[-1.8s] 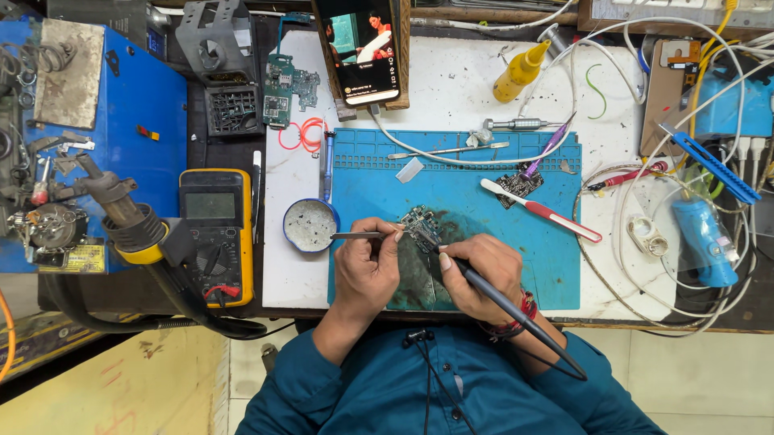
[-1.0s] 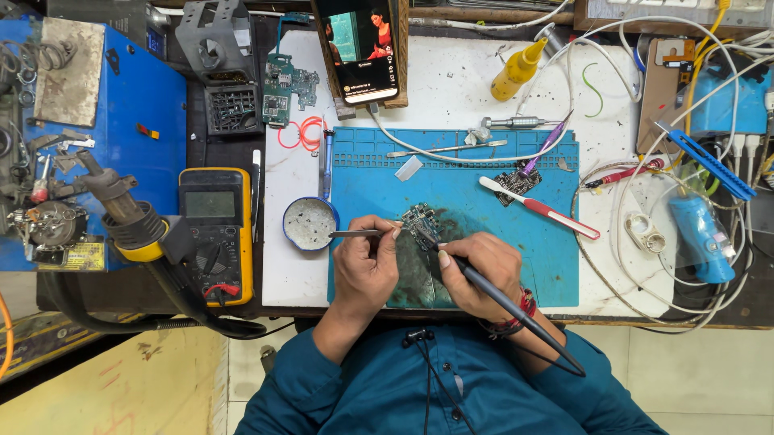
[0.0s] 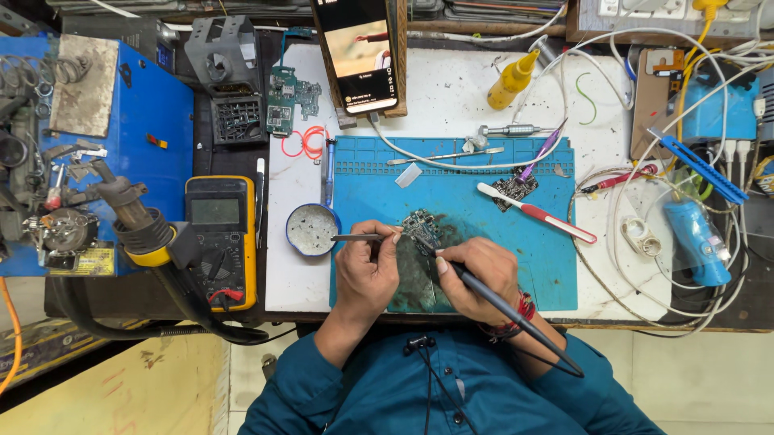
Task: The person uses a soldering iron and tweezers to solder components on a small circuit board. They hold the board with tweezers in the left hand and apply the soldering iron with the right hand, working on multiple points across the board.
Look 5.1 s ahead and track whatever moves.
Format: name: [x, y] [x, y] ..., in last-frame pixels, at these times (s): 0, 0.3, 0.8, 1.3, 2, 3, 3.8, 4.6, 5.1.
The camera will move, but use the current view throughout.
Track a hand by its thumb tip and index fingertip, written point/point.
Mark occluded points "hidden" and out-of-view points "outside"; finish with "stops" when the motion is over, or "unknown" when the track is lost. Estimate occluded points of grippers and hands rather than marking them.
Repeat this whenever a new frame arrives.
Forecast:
metal tweezers: [364, 237] [364, 235] [359, 234] [365, 233] [365, 236] [364, 237] [363, 237] [376, 276] [362, 241]
left hand: [396, 234]/[388, 230] [394, 232]/[387, 228] [393, 233]/[384, 227] [396, 230]/[388, 227] [396, 232]/[388, 229] [396, 233]/[388, 230] [395, 233]/[387, 229] [399, 264]/[390, 255] [398, 237]/[393, 234]
right hand: [441, 259]/[442, 253] [447, 255]/[449, 251] [448, 249]/[458, 235] [444, 256]/[448, 253] [441, 258]/[445, 254] [442, 258]/[446, 255] [441, 258]/[443, 255] [441, 249]/[448, 231] [454, 257]/[456, 257]

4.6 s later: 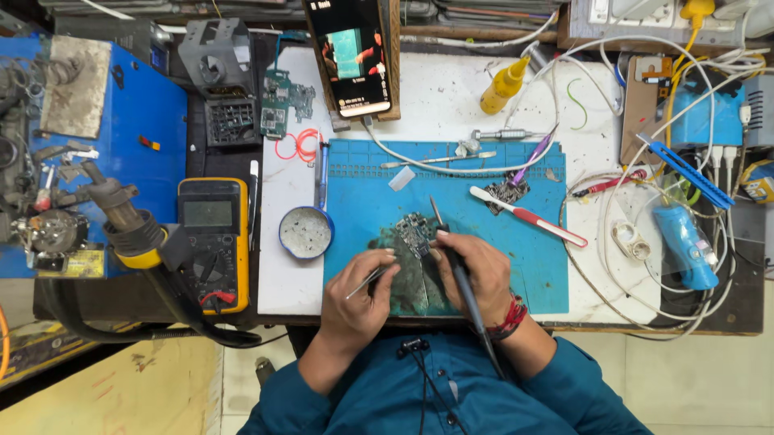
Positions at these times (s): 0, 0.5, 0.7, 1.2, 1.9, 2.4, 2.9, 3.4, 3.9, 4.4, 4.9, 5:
black soldering iron: [463, 283] [478, 283] [476, 283] [472, 286] [470, 287] [472, 287] [488, 276] [478, 281] stops
metal tweezers: [369, 279] [356, 244] [361, 244] [363, 246] [361, 247] [361, 246] [366, 249] stops
left hand: [392, 267]/[384, 258] [392, 240]/[387, 237] [395, 239]/[391, 236] [396, 241]/[391, 236] [395, 242]/[389, 237] [395, 241]/[389, 237] stops
right hand: [434, 252]/[440, 234] [447, 260]/[449, 260] [442, 261]/[446, 261] [438, 262]/[441, 261] [436, 264]/[440, 262] [438, 263]/[441, 261] [445, 262]/[458, 248] [443, 256]/[448, 258] stops

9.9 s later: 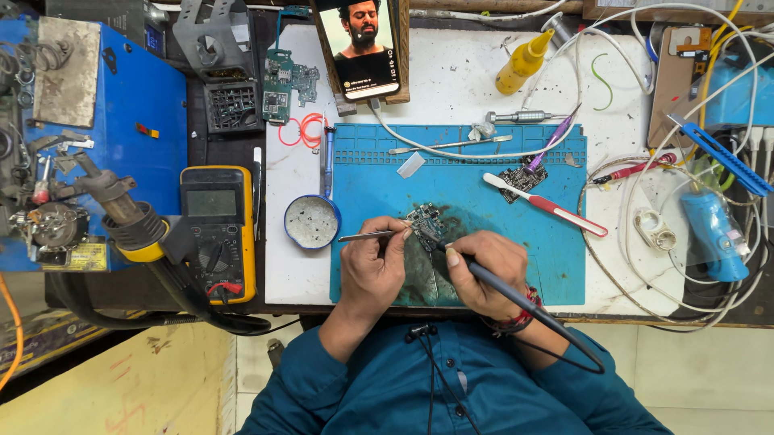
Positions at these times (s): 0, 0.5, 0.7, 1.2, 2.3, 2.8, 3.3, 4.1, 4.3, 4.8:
black soldering iron: [486, 275] [457, 253] [454, 254] [464, 252] [497, 263] [495, 275] stops
metal tweezers: [371, 236] [370, 234] [371, 234] [372, 210] [352, 242] [373, 222] stops
left hand: [407, 229]/[400, 224] [405, 229]/[400, 224] [407, 229]/[400, 225] [401, 197]/[396, 195] [383, 233]/[381, 219] [407, 219]/[403, 214] stops
right hand: [455, 248]/[458, 248] [426, 252]/[438, 216] [440, 243]/[433, 213] [433, 243]/[445, 212] [457, 242]/[465, 226] [458, 247]/[463, 250] stops

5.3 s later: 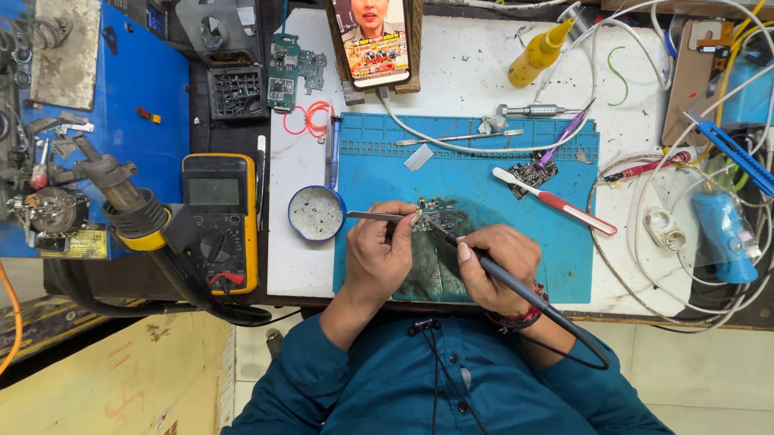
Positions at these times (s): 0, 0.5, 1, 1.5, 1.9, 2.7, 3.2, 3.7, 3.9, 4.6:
black soldering iron: [498, 272] [499, 271] [501, 269] [498, 270] [498, 272] [477, 248] [488, 258] [498, 259] [504, 255] [502, 264]
metal tweezers: [381, 216] [381, 216] [381, 217] [381, 216] [381, 217] [379, 217] [369, 218] [356, 219] [384, 275] [355, 238]
left hand: [414, 214]/[411, 208] [415, 214]/[411, 209] [414, 214]/[411, 208] [414, 214]/[411, 209] [414, 214]/[411, 208] [414, 214]/[410, 209] [404, 147]/[392, 140] [388, 199]/[391, 178] [392, 242]/[390, 217] [394, 229]/[389, 210]
right hand: [463, 242]/[468, 244] [463, 242]/[468, 243] [462, 241]/[467, 242] [462, 241]/[467, 243] [464, 242]/[467, 243] [447, 239]/[467, 208] [461, 236]/[469, 220] [457, 242]/[473, 226] [464, 241]/[472, 230] [466, 240]/[471, 241]

